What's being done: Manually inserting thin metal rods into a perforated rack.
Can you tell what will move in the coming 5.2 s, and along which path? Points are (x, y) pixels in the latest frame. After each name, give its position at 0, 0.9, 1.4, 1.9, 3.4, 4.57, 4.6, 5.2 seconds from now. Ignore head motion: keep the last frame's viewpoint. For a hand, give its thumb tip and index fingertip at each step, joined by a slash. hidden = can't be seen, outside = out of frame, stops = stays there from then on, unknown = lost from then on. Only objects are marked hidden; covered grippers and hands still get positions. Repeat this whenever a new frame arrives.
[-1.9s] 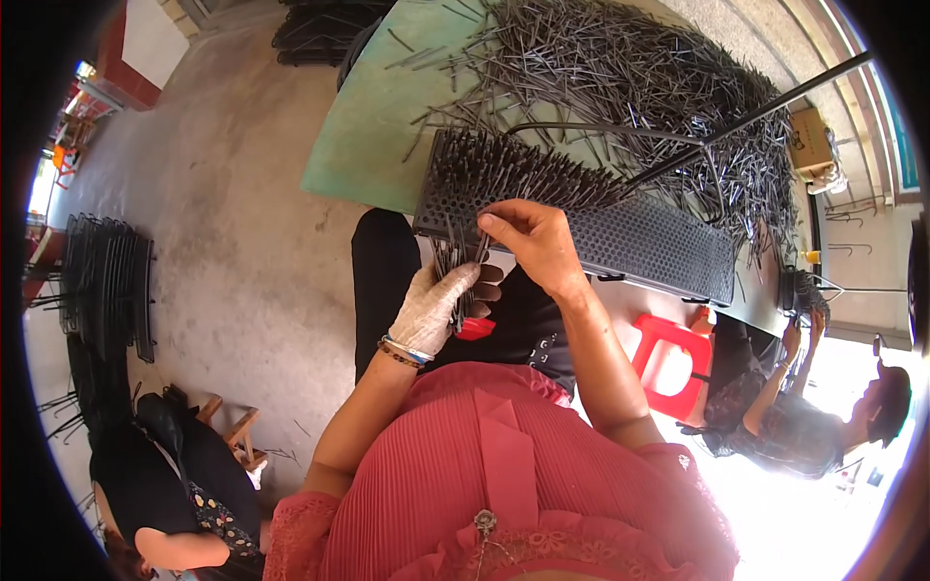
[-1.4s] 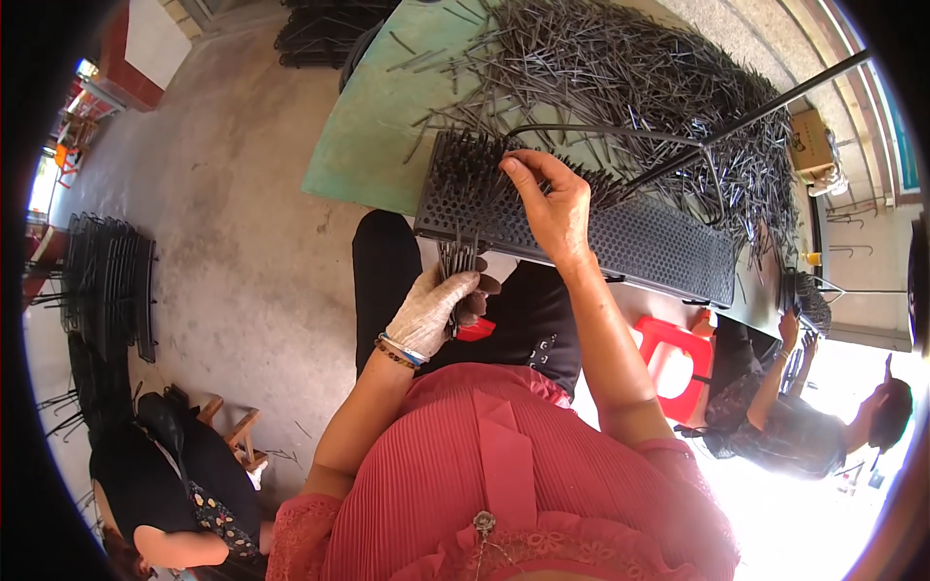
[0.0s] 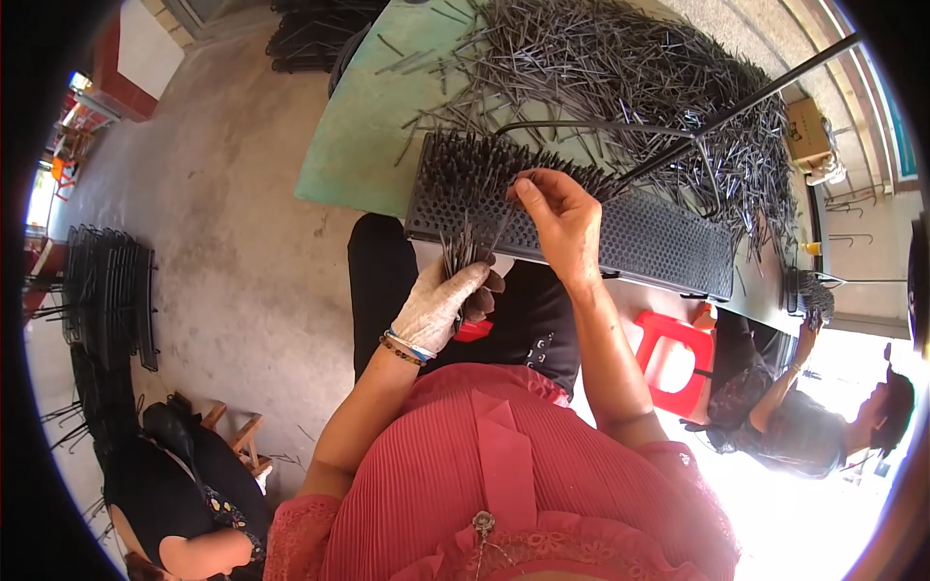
left hand: (481, 268)/(487, 263) (477, 282)/(486, 272) (481, 287)/(491, 272) (475, 287)/(482, 272) (493, 277)/(498, 277) (495, 278)/(499, 279) (493, 279)/(498, 280) (484, 274)/(491, 271)
right hand: (521, 186)/(517, 178) (513, 170)/(522, 152) (498, 177)/(507, 162) (494, 188)/(503, 173) (496, 196)/(506, 180) (513, 173)/(515, 154) (510, 174)/(513, 155) (507, 186)/(506, 173)

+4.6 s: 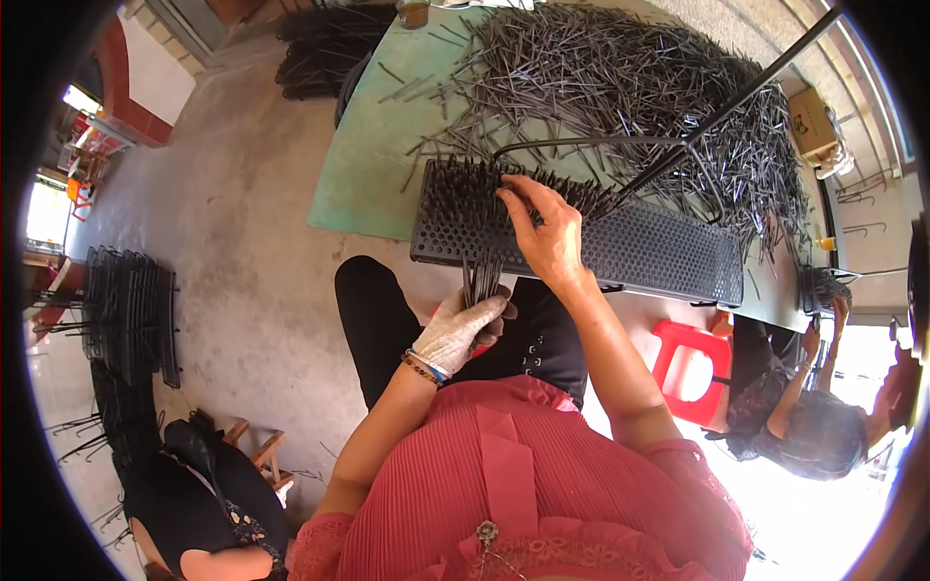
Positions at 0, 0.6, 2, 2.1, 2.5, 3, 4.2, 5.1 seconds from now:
bundle of thin black metal rods: (481, 283) (471, 280) (476, 279) (477, 279) (479, 279) (492, 282) (494, 278) (510, 286)
right hand: (508, 194)/(509, 176) (505, 206)/(503, 193) (520, 199)/(524, 185) (520, 203)/(524, 188) (509, 224)/(507, 208) (516, 258)/(515, 251) (523, 203)/(529, 188) (540, 259)/(543, 250)

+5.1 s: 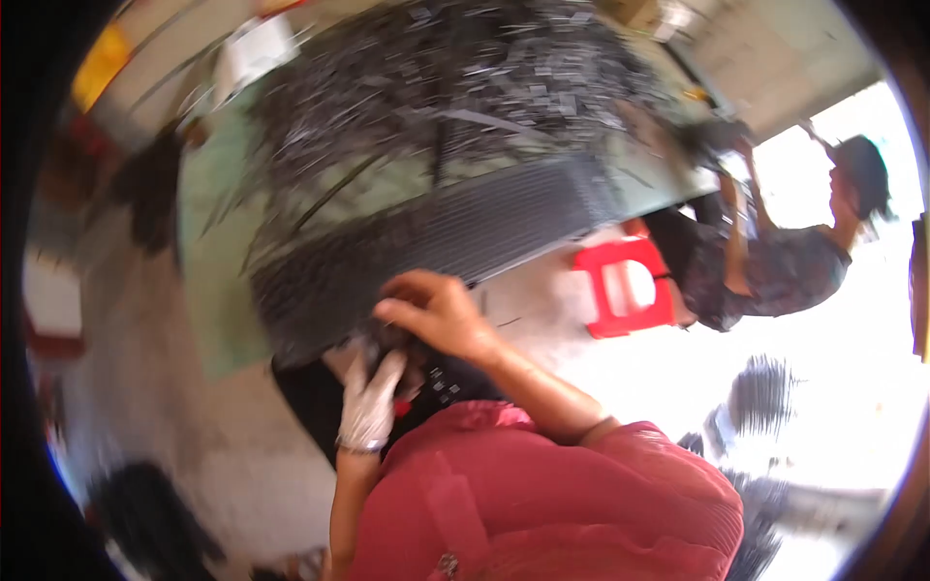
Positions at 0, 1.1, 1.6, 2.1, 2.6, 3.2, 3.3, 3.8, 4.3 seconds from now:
bundle of thin black metal rods: (373, 349) (392, 332) (394, 322) (381, 330) (379, 333) (384, 335) (385, 333) (372, 336) (371, 335)
left hand: (398, 352)/(403, 342) (404, 341)/(392, 326) (408, 333)/(412, 322) (395, 345)/(404, 335) (396, 347)/(405, 335) (401, 347)/(416, 332) (402, 345)/(417, 330) (393, 343)/(406, 331) (391, 344)/(402, 330)
right hand: (382, 309)/(387, 295) (413, 288)/(407, 274) (458, 251)/(454, 231) (365, 245)/(359, 227) (360, 268)/(348, 255) (389, 306)/(390, 304) (389, 304)/(390, 302) (374, 245)/(374, 231) (371, 262)/(366, 248)

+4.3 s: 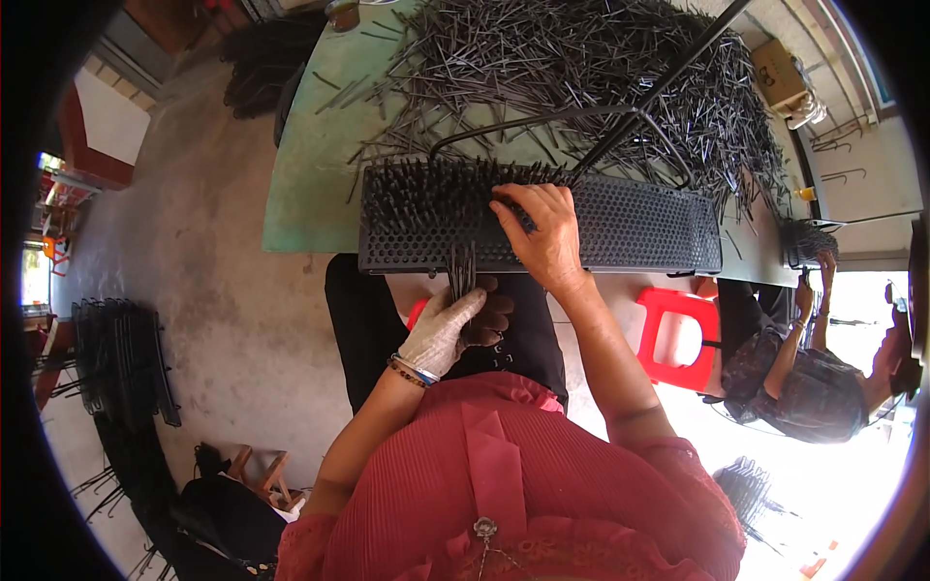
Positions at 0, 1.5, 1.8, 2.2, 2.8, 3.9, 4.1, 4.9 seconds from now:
bundle of thin black metal rods: (462, 275) (477, 272) (470, 270) (469, 271) (479, 277) (481, 274) (482, 275) (495, 269)
left hand: (480, 291)/(492, 284) (500, 290)/(505, 288) (489, 290)/(477, 267) (488, 290)/(483, 279) (492, 292)/(504, 287) (488, 291)/(502, 288) (492, 291)/(504, 288) (505, 285)/(516, 285)
right hand: (500, 207)/(502, 191) (504, 267)/(504, 250) (512, 269)/(514, 251) (517, 266)/(515, 250) (528, 201)/(526, 191) (518, 217)/(515, 197) (524, 218)/(523, 198) (569, 192)/(571, 177)

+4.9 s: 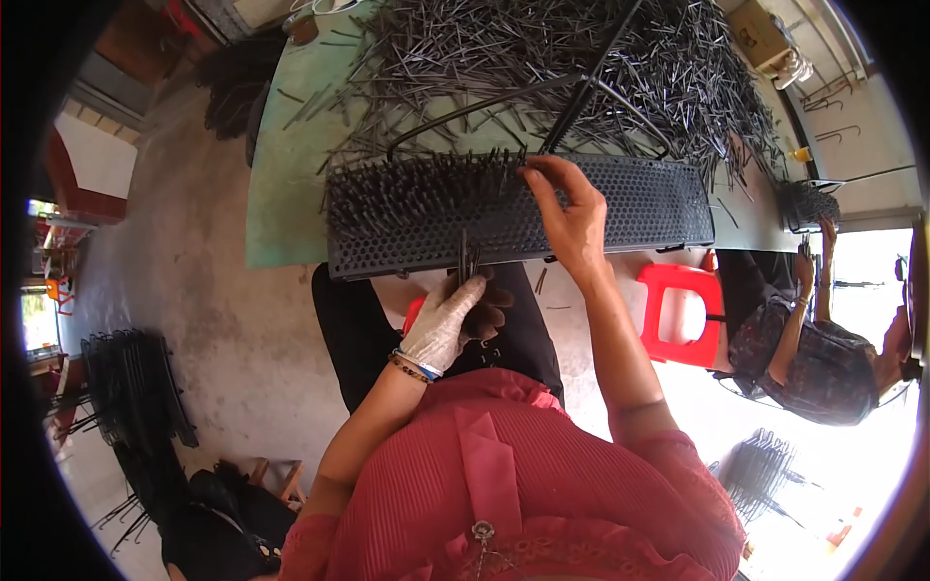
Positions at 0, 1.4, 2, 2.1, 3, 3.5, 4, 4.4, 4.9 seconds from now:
bundle of thin black metal rods: (466, 263) (476, 268) (468, 282) (462, 280) (435, 276) (433, 275) (429, 275) (434, 271) (436, 272)
left hand: (477, 278)/(491, 277) (476, 284)/(489, 283) (474, 301)/(485, 290) (466, 303)/(477, 294) (438, 293)/(457, 289) stops
right hand: (531, 176)/(532, 160) (504, 195)/(500, 181) (469, 262)/(467, 253) (472, 236)/(469, 229) (445, 205)/(442, 190) (440, 213)/(438, 199) (469, 221)/(466, 216) (461, 197)/(461, 180) (464, 191)/(461, 176)

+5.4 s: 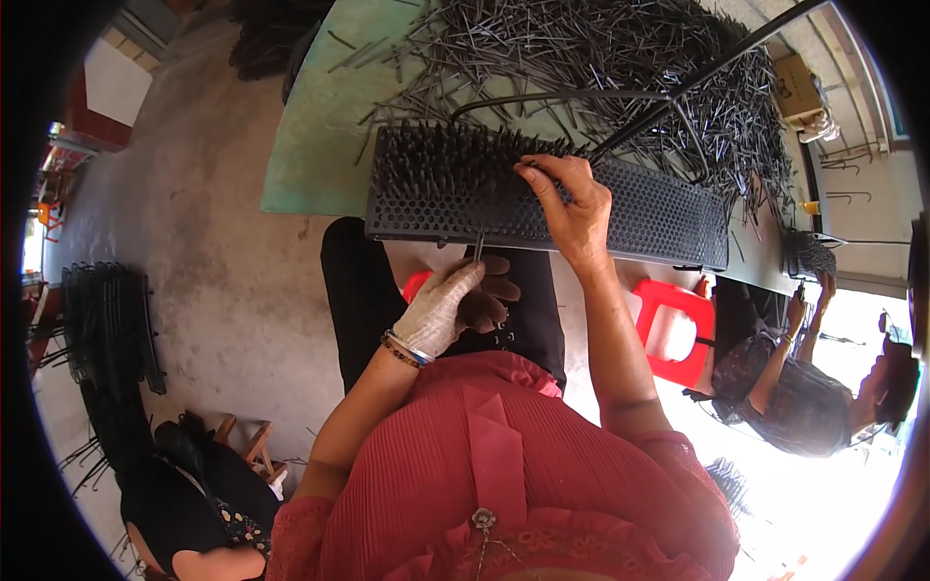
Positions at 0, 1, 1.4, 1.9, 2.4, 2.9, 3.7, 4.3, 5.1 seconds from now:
right hand: (529, 174)/(529, 160) (514, 189)/(513, 170) (514, 193)/(503, 174) (482, 244)/(485, 234) (485, 227)/(481, 217) (468, 180)/(468, 164) (454, 196)/(449, 178) (463, 198)/(458, 178) (524, 293)/(522, 283)

